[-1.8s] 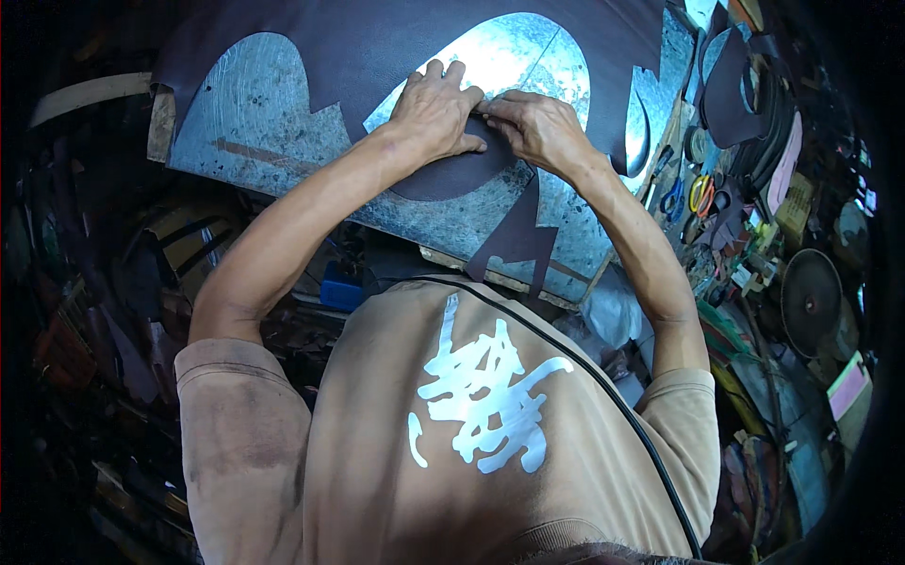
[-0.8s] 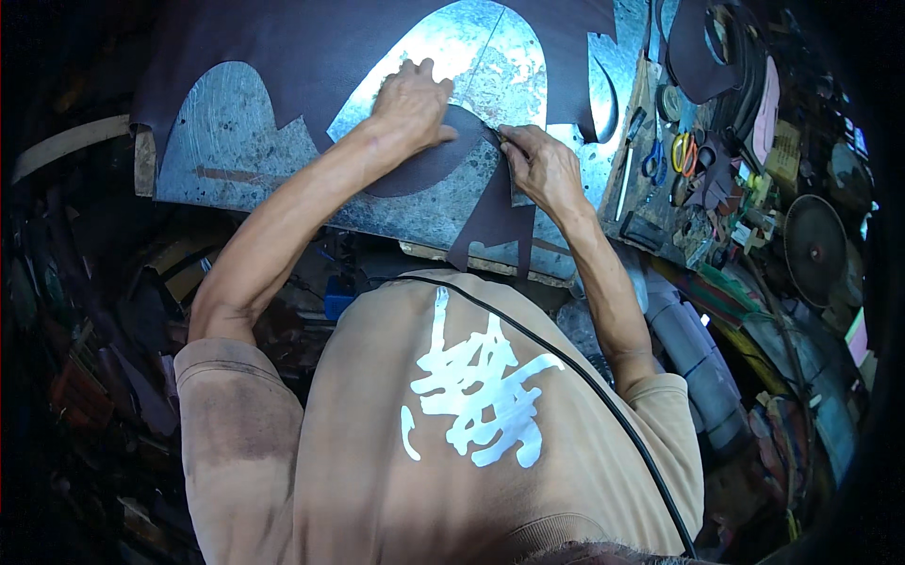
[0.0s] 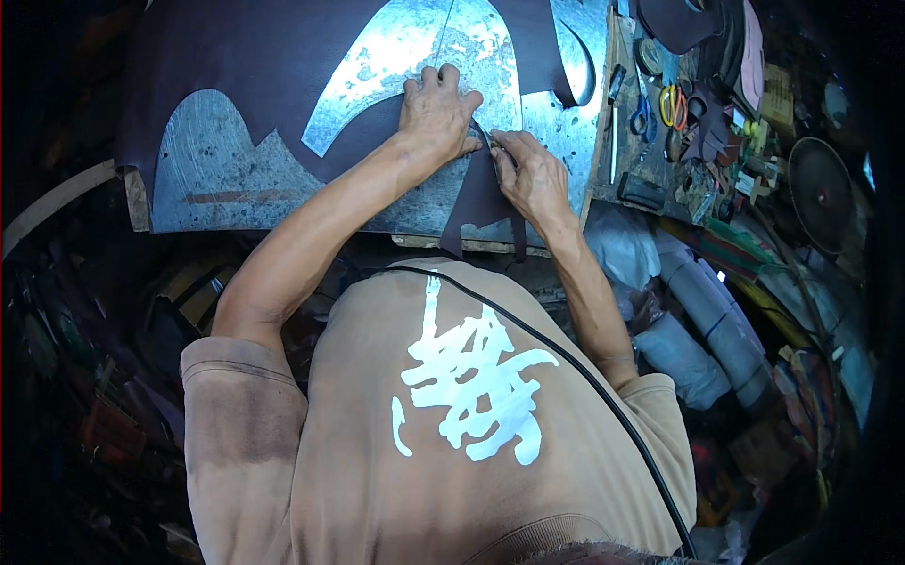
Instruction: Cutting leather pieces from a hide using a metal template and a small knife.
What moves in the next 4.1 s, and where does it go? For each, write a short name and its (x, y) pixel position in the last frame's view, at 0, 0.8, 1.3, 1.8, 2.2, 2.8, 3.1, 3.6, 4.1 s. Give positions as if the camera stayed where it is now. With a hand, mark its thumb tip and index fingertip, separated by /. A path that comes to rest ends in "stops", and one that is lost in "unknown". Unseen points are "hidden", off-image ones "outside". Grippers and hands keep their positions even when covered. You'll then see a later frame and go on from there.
small knife: (493, 147) (503, 186) (505, 200) (514, 185) (512, 180) (544, 168) (520, 223) (507, 304) (474, 502)
leather offcut with oval lobe and forked tail: (371, 138) (371, 138) (371, 138) (371, 138) (371, 138) (371, 138) (392, 155) (366, 166) (252, 264)
left hand: (471, 141)/(471, 102) (485, 147)/(473, 100) (490, 151)/(466, 94) (490, 162)/(479, 88) (486, 168)/(479, 93) (489, 161)/(476, 89) (478, 95)/(459, 69) (483, 79)/(470, 67) (476, 112)/(470, 87)
right hand: (501, 153)/(497, 138) (507, 196)/(510, 182) (508, 212)/(512, 198) (530, 199)/(521, 181) (539, 184)/(526, 174) (551, 180)/(543, 169) (504, 224)/(528, 207) (482, 305)/(499, 301) (430, 481)/(435, 469)

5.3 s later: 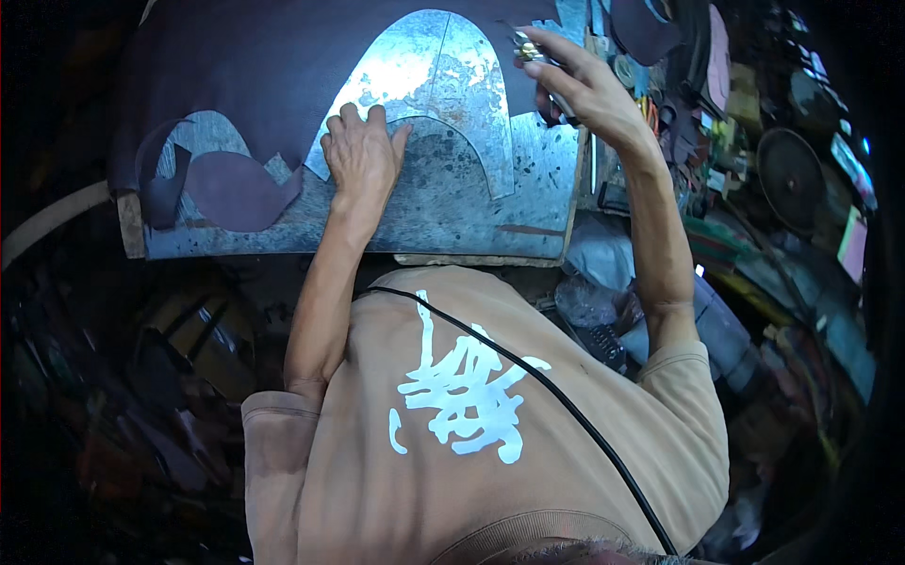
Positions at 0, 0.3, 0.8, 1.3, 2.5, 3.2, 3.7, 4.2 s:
small knife: (534, 56) (381, 74) (317, 135) (319, 140) (392, 33) (453, 10) (473, 16) (485, 22)
left hand: (408, 131)/(378, 117) (437, 124)/(382, 101) (444, 120)/(383, 115) (449, 121)/(383, 111) (444, 123)/(374, 116) (439, 128)/(372, 117) (428, 118)/(398, 92) (482, 148)/(463, 91)
right hand: (529, 72)/(522, 41) (383, 77)/(357, 66) (322, 132)/(304, 139) (325, 130)/(308, 136) (393, 29)/(383, 27) (458, 8)/(450, 2) (480, 18)/(473, 10) (486, 24)/(480, 17)

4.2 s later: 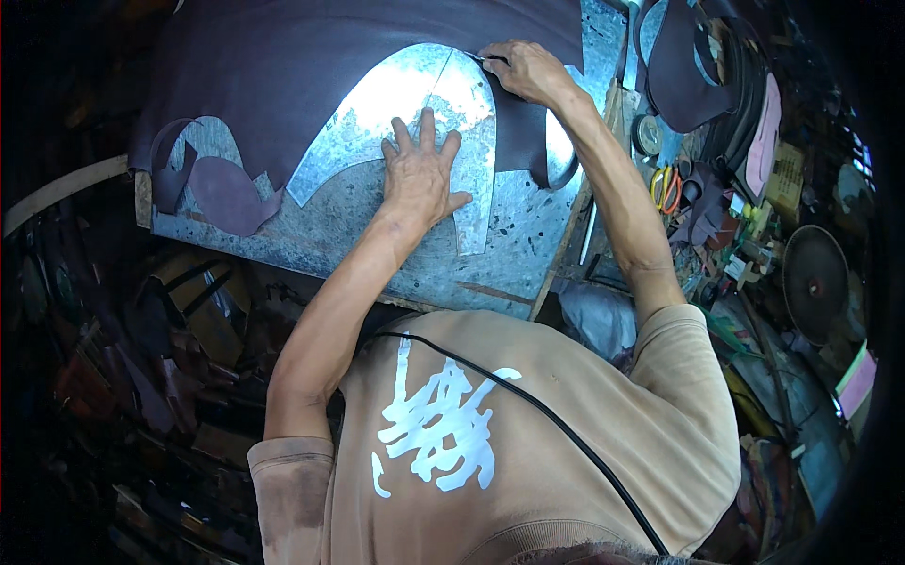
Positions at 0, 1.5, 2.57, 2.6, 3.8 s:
small knife: (489, 58) (563, 236) (585, 231) (585, 231) hidden
arch-shaped metal template: (431, 88) (431, 88) (432, 114) (436, 114) (589, 237)
left hand: (461, 196)/(451, 133) (441, 161)/(416, 107) (336, 152)/(317, 117) (339, 154)/(320, 119) (457, 131)/(471, 136)
right hand: (489, 61)/(488, 51) (554, 235)/(556, 229) (465, 188)/(507, 172) (463, 188)/(502, 171) (514, 293)/(528, 272)

